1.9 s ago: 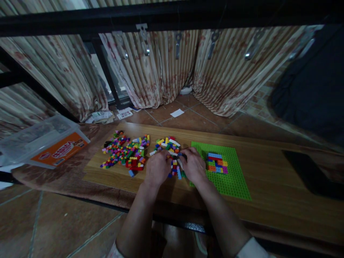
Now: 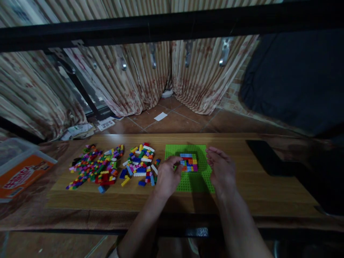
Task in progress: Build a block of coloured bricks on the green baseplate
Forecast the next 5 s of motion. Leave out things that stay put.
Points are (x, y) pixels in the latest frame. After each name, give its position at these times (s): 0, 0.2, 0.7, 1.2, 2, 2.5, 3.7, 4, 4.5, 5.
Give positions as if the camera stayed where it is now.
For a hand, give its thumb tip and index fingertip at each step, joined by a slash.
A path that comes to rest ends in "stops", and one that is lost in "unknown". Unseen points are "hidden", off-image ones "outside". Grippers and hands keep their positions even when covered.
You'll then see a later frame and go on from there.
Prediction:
light blue brick: (182, 163) (184, 163) (191, 165) (197, 166) hidden hidden (190, 169) stops
left hand: (181, 165)/(184, 160) (182, 165)/(185, 160) (189, 167)/(191, 164) (196, 169)/(197, 168) (193, 170)/(193, 159) (192, 168)/(192, 157) (161, 155)/(159, 149) (146, 151)/(143, 147) (142, 153)/(139, 149) (153, 158)/(152, 154)
right hand: (208, 151)/(211, 149) (210, 151)/(213, 149) (211, 150)/(213, 149) (205, 152)/(205, 151) (195, 164)/(196, 161) (195, 163)/(197, 159) (207, 148)/(208, 152) (178, 162)/(176, 163) (161, 170)/(156, 171) (164, 170)/(160, 171)

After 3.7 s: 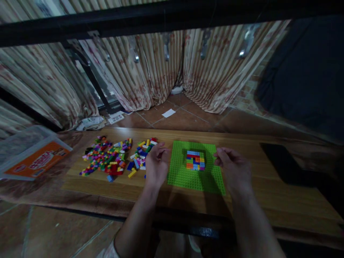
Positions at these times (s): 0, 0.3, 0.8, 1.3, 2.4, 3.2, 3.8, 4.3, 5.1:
small red brick: (165, 164) (165, 164) (165, 166) (168, 166) (209, 167) (203, 167) stops
left hand: (168, 151)/(166, 144) (154, 146)/(151, 141) (149, 147)/(147, 143) (160, 153)/(159, 149) (194, 171)/(199, 167) (198, 176)/(201, 168) (199, 178)/(202, 165) (197, 181)/(202, 167) (181, 171)/(182, 159)
right hand: (217, 148)/(217, 151) (185, 159)/(183, 160) (167, 166)/(161, 166) (170, 166)/(166, 166) (210, 169)/(209, 168) (205, 168)/(202, 168) (204, 167)/(202, 167) (204, 167)/(203, 169) (202, 161)/(203, 155)

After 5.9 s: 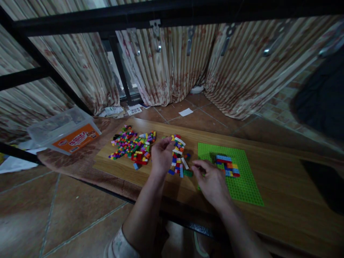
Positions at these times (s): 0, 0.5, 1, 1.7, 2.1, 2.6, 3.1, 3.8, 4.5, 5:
dark blue brick: hidden hidden hidden hidden (182, 154) (194, 156) (214, 163) (219, 163) stops
left hand: (175, 142)/(174, 138) (168, 142)/(166, 138) (167, 154)/(166, 148) (172, 154)/(172, 144) (186, 155)/(186, 145) (201, 157)/(199, 153) (215, 162)/(213, 160) (220, 161)/(221, 160) stops
right hand: (195, 166)/(191, 164) (185, 167)/(183, 165) (183, 165)/(181, 160) (185, 160)/(182, 157) (191, 156)/(186, 154) (202, 162)/(196, 153) (222, 164)/(220, 155) (238, 161)/(235, 159) (232, 162)/(232, 158) (227, 166)/(232, 158)

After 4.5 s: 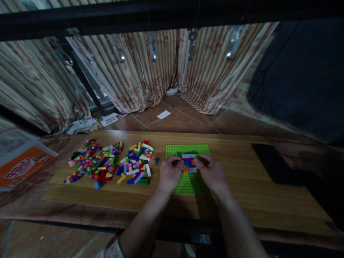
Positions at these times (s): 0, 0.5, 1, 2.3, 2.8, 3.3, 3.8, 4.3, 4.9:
left hand: (182, 162)/(183, 161) (182, 161)/(183, 161) (180, 159)/(183, 161) (183, 160)/(184, 162) (174, 160)/(176, 160) (145, 151)/(146, 150) (125, 162)/(130, 157) (130, 163)/(137, 155) (138, 154)/(139, 155)
right hand: (195, 160)/(197, 156) (192, 164)/(197, 155) (193, 158)/(198, 154) (192, 159)/(196, 155) (206, 152)/(203, 153) (185, 165)/(186, 154) (182, 163)/(183, 155) (185, 159)/(188, 154) (191, 157)/(193, 153)

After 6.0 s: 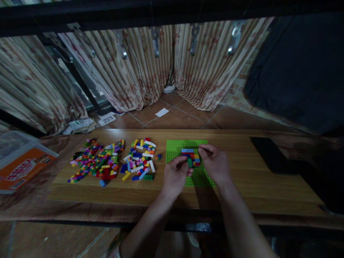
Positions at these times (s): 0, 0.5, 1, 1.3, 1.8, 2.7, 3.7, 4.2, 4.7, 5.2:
dark green brick: (190, 163) (183, 161) (171, 161) (159, 158) (161, 168) stops
left hand: (188, 163)/(188, 158) (180, 161)/(182, 157) (168, 161)/(173, 158) (154, 159)/(159, 156) (136, 157)/(140, 154) (146, 147)/(149, 145) (130, 157)/(136, 151) (136, 154)/(141, 150) (146, 156)/(150, 153) (145, 151)/(150, 148)
right hand: (200, 148)/(197, 147) (199, 149)/(196, 148) (199, 150)/(197, 149) (196, 151)/(195, 150) (196, 150)/(196, 149) (195, 150)/(195, 151) (194, 152)/(193, 152) (193, 152)/(192, 152) (194, 152)/(193, 152) (198, 149)/(195, 149)

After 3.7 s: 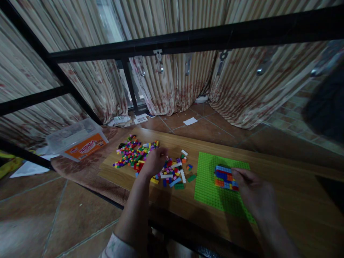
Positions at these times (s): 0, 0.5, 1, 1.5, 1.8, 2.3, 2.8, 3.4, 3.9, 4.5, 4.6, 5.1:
small lilac brick: hidden hidden hidden (177, 154) (214, 172) (223, 174) (221, 177) stops
left hand: (164, 158)/(170, 154) (169, 157)/(174, 153) (178, 161)/(182, 159) (180, 156)/(184, 154) (215, 169)/(213, 166) (224, 173)/(220, 172) (211, 175)/(214, 171) (215, 177)/(218, 174) stops
right hand: (235, 171)/(231, 171) (234, 171)/(230, 171) (235, 172)/(231, 172) (241, 170)/(235, 169) (232, 173)/(230, 166) (223, 178)/(220, 174) (222, 180)/(219, 174) (223, 180)/(221, 174) (225, 176)/(225, 174) (225, 175)/(224, 172) stops

